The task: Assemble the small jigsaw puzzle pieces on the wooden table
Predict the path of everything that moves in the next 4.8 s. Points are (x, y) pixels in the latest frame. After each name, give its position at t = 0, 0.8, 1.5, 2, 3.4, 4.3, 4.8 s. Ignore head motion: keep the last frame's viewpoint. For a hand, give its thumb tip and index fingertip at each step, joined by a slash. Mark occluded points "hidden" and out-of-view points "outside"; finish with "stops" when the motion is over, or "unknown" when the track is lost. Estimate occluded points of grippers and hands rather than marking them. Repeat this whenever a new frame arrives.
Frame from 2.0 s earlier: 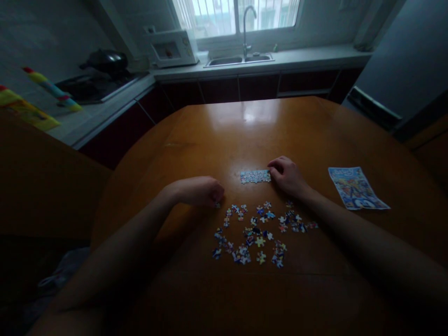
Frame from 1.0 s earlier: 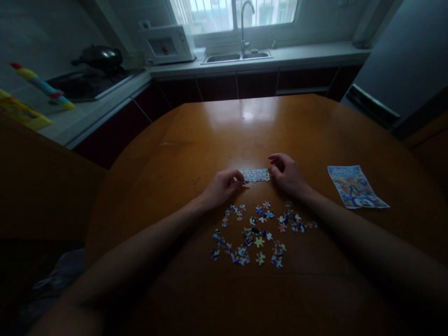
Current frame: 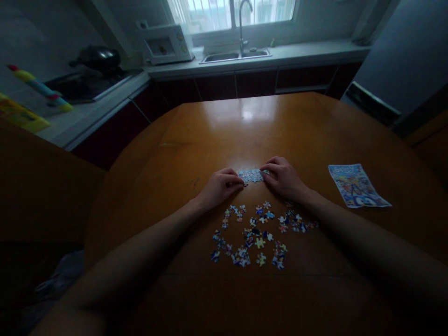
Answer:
right hand: (263, 174)/(259, 173) (258, 183)/(252, 180) (253, 192)/(245, 187) (253, 192)/(244, 186) (269, 164)/(264, 172) (267, 165)/(263, 173) (265, 166)/(263, 174)

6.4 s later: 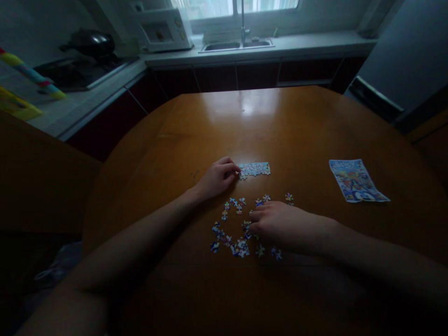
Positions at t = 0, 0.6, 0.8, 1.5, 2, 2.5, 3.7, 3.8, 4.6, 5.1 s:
left hand: (234, 173)/(241, 175) (234, 173)/(241, 175) (235, 173)/(241, 175) (234, 174)/(241, 175) (238, 174)/(244, 174) (248, 184)/(248, 177) (238, 176)/(245, 182) stops
right hand: (260, 233)/(259, 238) (258, 231)/(254, 233) (257, 231)/(254, 233) (260, 232)/(256, 236) (254, 179)/(255, 179) (252, 179)/(253, 178) (253, 177)/(251, 182) (252, 177)/(250, 182) (254, 179)/(248, 182) (257, 174)/(253, 177)

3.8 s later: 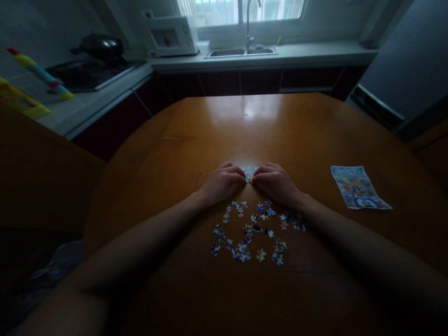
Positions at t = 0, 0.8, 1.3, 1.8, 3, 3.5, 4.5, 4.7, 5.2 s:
left hand: (240, 179)/(247, 185) (239, 179)/(248, 181) (241, 180)/(250, 182) (238, 178)/(248, 175) (235, 182)/(253, 180) (236, 181)/(252, 181) (237, 179)/(251, 183) (236, 180)/(252, 179) (235, 179)/(250, 179)
right hand: (254, 181)/(252, 186) (256, 182)/(250, 186) (259, 178)/(254, 181) (273, 168)/(262, 169) (282, 163)/(276, 160) (281, 163)/(276, 161) (281, 163)/(275, 161) (281, 163)/(276, 161) (279, 188)/(278, 188)

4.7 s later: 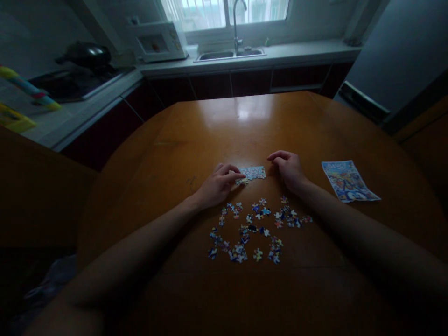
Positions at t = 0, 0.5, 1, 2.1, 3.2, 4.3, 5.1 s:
dark multicolored jigsaw piece: (276, 243) (276, 243) hidden (252, 183) (246, 189) (248, 182) (249, 181)
left hand: (231, 182)/(246, 180) (229, 181)/(244, 180) (232, 181)/(244, 182) (238, 182)/(243, 178) (244, 192)/(242, 187) (235, 186)/(247, 182) (235, 186)/(248, 182)
right hand: (274, 162)/(269, 160) (272, 187)/(271, 188) (280, 240)/(265, 241) (252, 187)/(252, 184) (248, 193)/(246, 189) (252, 182)/(251, 182) (253, 182)/(252, 183)

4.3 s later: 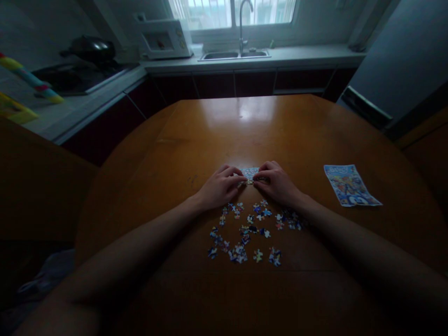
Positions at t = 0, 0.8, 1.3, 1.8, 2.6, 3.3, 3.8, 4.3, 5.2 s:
right hand: (254, 183)/(253, 182) (255, 183)/(254, 183) (261, 177)/(255, 178) (263, 178)/(257, 180) (260, 182)/(259, 184) (259, 182)/(255, 185) (258, 182)/(259, 184) (258, 182)/(258, 184) (259, 178)/(259, 181)

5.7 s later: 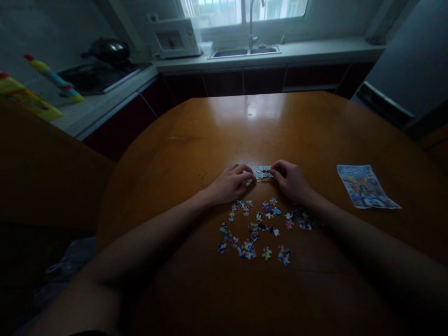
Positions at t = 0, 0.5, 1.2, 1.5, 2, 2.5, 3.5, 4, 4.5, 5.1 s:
dark multicolored jigsaw piece: (266, 172) (265, 177) (264, 177) (264, 177) (263, 178) (260, 180) (253, 197) (257, 194) stops
left hand: (245, 184)/(255, 183) (245, 184)/(256, 183) (246, 183)/(255, 183) (246, 183)/(256, 183) (247, 182)/(254, 180) (255, 186)/(255, 184) (252, 199)/(250, 200) (251, 197)/(257, 198) (243, 177)/(249, 178) (245, 186)/(253, 191)
right hand: (271, 171)/(272, 174) (271, 176)/(272, 180) (256, 207)/(256, 214) (259, 204)/(259, 211) (271, 180)/(270, 181) (266, 184)/(264, 188) (282, 167)/(278, 167) (287, 164)/(283, 162) stops

